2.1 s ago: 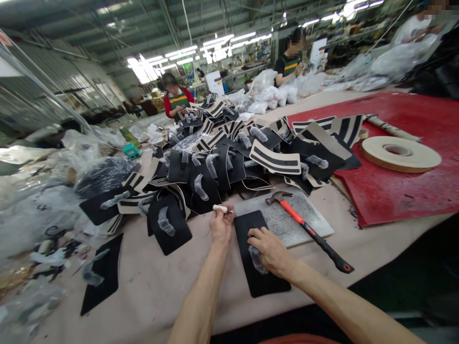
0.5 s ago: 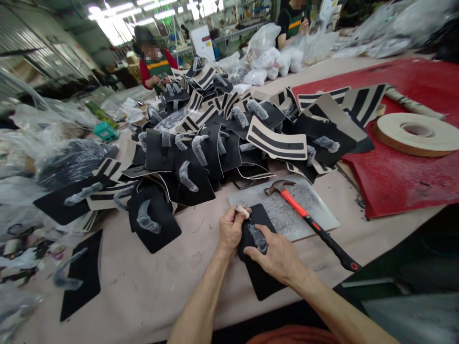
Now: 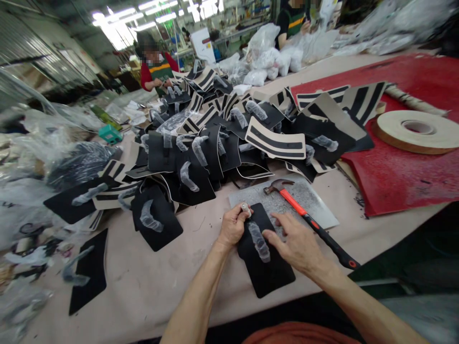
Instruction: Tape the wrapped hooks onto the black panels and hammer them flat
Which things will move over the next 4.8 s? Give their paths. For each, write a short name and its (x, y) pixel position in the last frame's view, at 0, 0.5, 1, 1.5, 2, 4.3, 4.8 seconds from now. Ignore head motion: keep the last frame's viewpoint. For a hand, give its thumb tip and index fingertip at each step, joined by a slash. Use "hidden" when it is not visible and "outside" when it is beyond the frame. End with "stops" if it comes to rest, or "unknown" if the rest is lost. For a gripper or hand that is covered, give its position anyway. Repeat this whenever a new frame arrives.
claw hammer with orange and black handle: (308, 219) (309, 231) (299, 220) (309, 205) (304, 213) hidden hidden
black panel with wrapped hook: (88, 271) (88, 271) (88, 271) (88, 271) (88, 271) (74, 281) (97, 278)
right hand: (268, 231)/(271, 217) (295, 223)/(297, 227) (290, 219)/(301, 226) (295, 218)/(305, 225) (299, 212)/(305, 222) (52, 314)/(51, 301) (28, 299)/(45, 294)

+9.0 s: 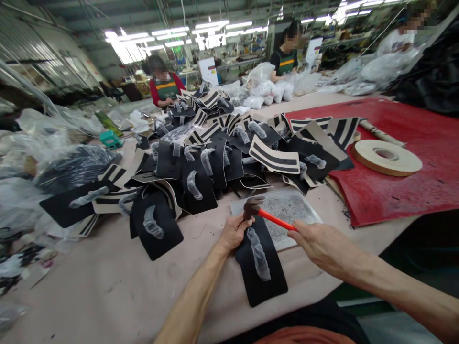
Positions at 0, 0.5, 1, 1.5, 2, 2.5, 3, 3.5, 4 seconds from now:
claw hammer with orange and black handle: (298, 232) (307, 226) (304, 225) (304, 225) (304, 225) (304, 225) (305, 225) (310, 237) (315, 201)
small white tape-wrapped punch: (250, 220) (248, 217) (248, 217) (205, 207) (242, 213) (243, 216) (246, 217) stops
black panel with wrapped hook: (260, 260) (260, 256) (262, 257) (270, 241) (262, 256) (261, 255) (264, 257) stops
left hand: (250, 219)/(254, 220) (250, 219)/(254, 220) (253, 220)/(254, 219) (208, 208)/(206, 206) (245, 213)/(243, 209) (246, 215)/(246, 214) (250, 220)/(253, 220) stops
right hand: (289, 230)/(298, 237) (300, 226)/(308, 235) (270, 256)/(255, 252) (262, 228)/(267, 222) (253, 243)/(255, 231) (253, 241)/(254, 230) (288, 223)/(292, 217) (299, 221)/(302, 231) (304, 205)/(312, 214)

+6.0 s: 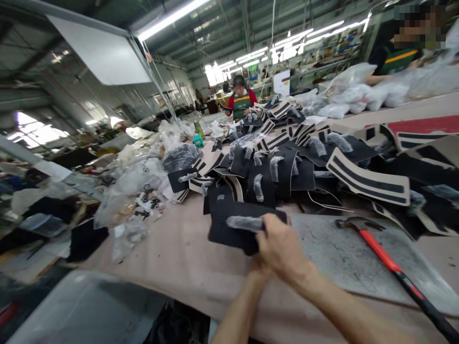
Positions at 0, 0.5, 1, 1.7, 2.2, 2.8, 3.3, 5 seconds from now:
claw hammer with orange and black handle: (391, 268) (391, 268) (391, 268) (391, 268) (391, 268) (403, 282) (420, 265) (394, 257)
small white tape-wrapped punch: hidden hidden hidden (303, 228) (315, 232) (318, 234) (319, 236) (276, 230)
black panel with wrapped hook: (221, 196) (218, 207) (270, 216) (337, 279) (339, 279) (339, 282) (338, 286) hidden
right hand: (259, 242)/(258, 236) (215, 211)/(224, 199) (280, 215)/(274, 198) (325, 275)/(319, 261) (321, 273)/(319, 260) (403, 284)/(410, 284) (400, 264)/(412, 283) unknown

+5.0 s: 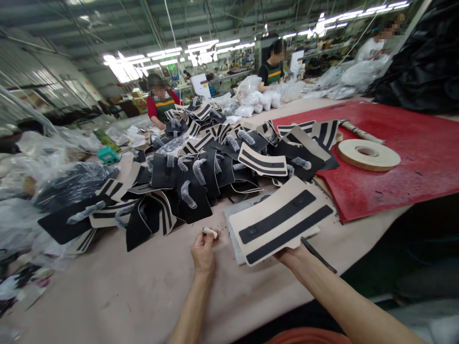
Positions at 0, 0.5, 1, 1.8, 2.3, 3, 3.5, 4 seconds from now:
claw hammer with orange and black handle: (310, 248) (310, 248) (310, 248) (310, 248) (310, 248) (290, 228) (284, 217) (280, 211)
small white tape-wrapped punch: (210, 232) (215, 238) (216, 239) (223, 222) (236, 218) (239, 217) stops
black panel with wrapped hook: hidden (283, 227) (255, 234) (249, 257) (251, 256) stops
left hand: (212, 231)/(212, 230) (218, 237)/(218, 235) (218, 238)/(218, 235) (225, 222)/(225, 220) (237, 217)/(239, 217) (240, 221)/(244, 220) (241, 223)/(245, 224) (241, 223)/(246, 224)

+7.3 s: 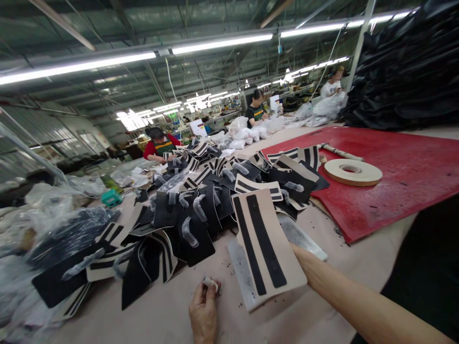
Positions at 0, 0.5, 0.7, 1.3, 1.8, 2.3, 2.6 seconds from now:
small white tape-wrapped punch: (210, 283) (210, 290) (209, 288) (207, 282) (210, 281) (219, 268) (241, 252)
black panel with wrapped hook: (193, 236) (193, 236) (193, 236) (192, 234) (232, 257) (264, 302) (267, 301)
left hand: (215, 282)/(213, 280) (215, 283)/(217, 286) (207, 285)/(214, 290) (211, 282)/(215, 284) (213, 280)/(215, 279) (222, 266)/(221, 264) (243, 251)/(243, 249)

